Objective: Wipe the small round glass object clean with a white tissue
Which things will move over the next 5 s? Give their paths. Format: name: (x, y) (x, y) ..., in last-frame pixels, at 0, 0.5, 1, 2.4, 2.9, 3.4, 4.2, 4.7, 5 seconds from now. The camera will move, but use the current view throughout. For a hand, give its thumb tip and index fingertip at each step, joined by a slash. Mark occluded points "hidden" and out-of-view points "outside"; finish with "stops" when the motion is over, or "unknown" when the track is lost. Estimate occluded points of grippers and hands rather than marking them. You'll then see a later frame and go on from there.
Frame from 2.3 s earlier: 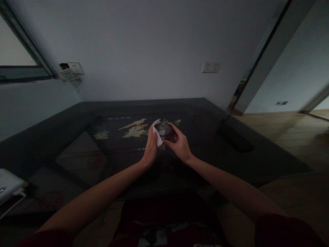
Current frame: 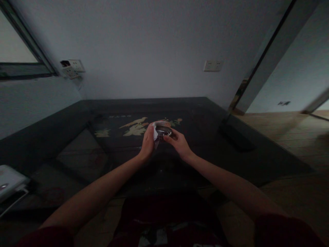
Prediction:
white tissue: (156, 133) (157, 132) (163, 134) (155, 134) (158, 135) (160, 135) (158, 133) (154, 135) (155, 133)
left hand: (153, 125)/(161, 123) (154, 124)/(162, 123) (162, 134)/(167, 127) (154, 126)/(160, 127) (156, 126)/(164, 128) (158, 129)/(164, 126) (155, 128)/(161, 123) (154, 125)/(158, 127) (152, 125)/(158, 127)

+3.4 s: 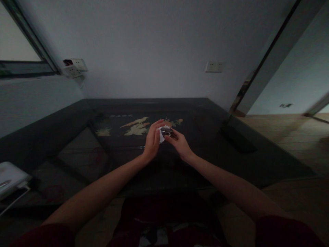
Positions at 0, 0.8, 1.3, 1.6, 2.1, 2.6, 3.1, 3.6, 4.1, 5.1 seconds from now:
left hand: (159, 129)/(165, 126) (156, 128)/(162, 123) (155, 125)/(159, 127) (153, 125)/(160, 127) (157, 125)/(163, 127) (163, 131)/(169, 130) (155, 125)/(162, 127) (157, 127)/(162, 122) stops

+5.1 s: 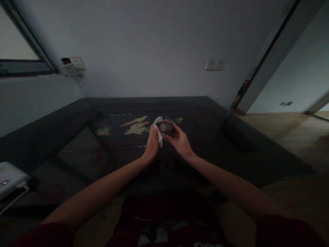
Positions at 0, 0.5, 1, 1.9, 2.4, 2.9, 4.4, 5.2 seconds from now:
left hand: (156, 127)/(160, 123) (155, 124)/(160, 126) (159, 130)/(161, 121) (162, 132)/(165, 122) (153, 124)/(160, 125) (155, 124)/(160, 125) (163, 133)/(165, 124) (163, 131)/(166, 122)
right hand: (163, 136)/(167, 123) (160, 144)/(165, 123) (163, 138)/(167, 121) (165, 133)/(164, 127) (164, 134)/(163, 129) (161, 138)/(163, 129) (165, 134)/(165, 126) (164, 134)/(164, 127)

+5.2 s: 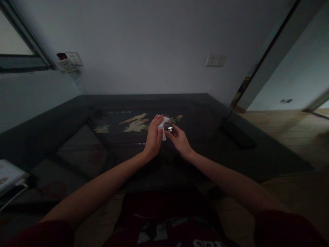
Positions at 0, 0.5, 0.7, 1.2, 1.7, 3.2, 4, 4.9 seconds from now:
small round glass ashtray: (168, 128) (163, 130) (162, 131) (167, 127) (167, 127) (173, 122) (168, 124) (164, 129)
white tissue: (162, 127) (157, 132) (160, 136) (160, 135) (160, 134) (167, 143) (162, 128) (156, 132)
left hand: (162, 128)/(166, 119) (155, 123)/(160, 123) (159, 125)/(167, 123) (158, 127)/(164, 124) (157, 127)/(162, 125) (169, 132)/(170, 129) (150, 116)/(160, 114) (154, 120)/(162, 119)
right hand: (164, 131)/(164, 124) (162, 137)/(164, 124) (162, 137)/(166, 122) (167, 129)/(170, 120) (164, 133)/(170, 118) (172, 125)/(175, 119) (169, 127)/(169, 121) (165, 131)/(163, 126)

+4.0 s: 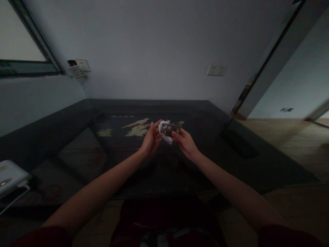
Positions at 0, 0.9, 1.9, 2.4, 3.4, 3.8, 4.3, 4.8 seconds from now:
small round glass ashtray: (170, 130) (166, 135) (167, 135) (167, 134) (169, 133) (164, 136) stops
white tissue: (164, 134) (159, 137) (159, 133) (159, 133) (161, 134) (156, 139) (155, 135) (155, 137)
left hand: (153, 122)/(163, 120) (157, 126)/(164, 124) (158, 127)/(164, 123) (158, 127)/(164, 123) (160, 131)/(165, 122) (155, 123)/(166, 124) stops
right hand: (172, 133)/(171, 127) (167, 137)/(165, 132) (165, 140)/(165, 131) (164, 143)/(168, 125) (164, 143)/(168, 125) (162, 149)/(167, 126) stops

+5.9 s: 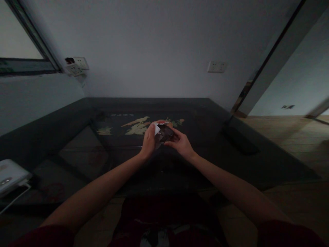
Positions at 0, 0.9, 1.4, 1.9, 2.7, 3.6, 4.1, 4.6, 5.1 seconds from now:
white tissue: (157, 131) (162, 135) (155, 136) (159, 131) (159, 139) (157, 139) (160, 132) (157, 140) (156, 138)
left hand: (155, 123)/(164, 124) (161, 131)/(168, 127) (155, 123)/(163, 126) (155, 124)/(164, 122) (154, 122)/(164, 121) (155, 121)/(166, 121) (161, 129)/(168, 125) (154, 122)/(163, 121) (155, 123)/(164, 122)

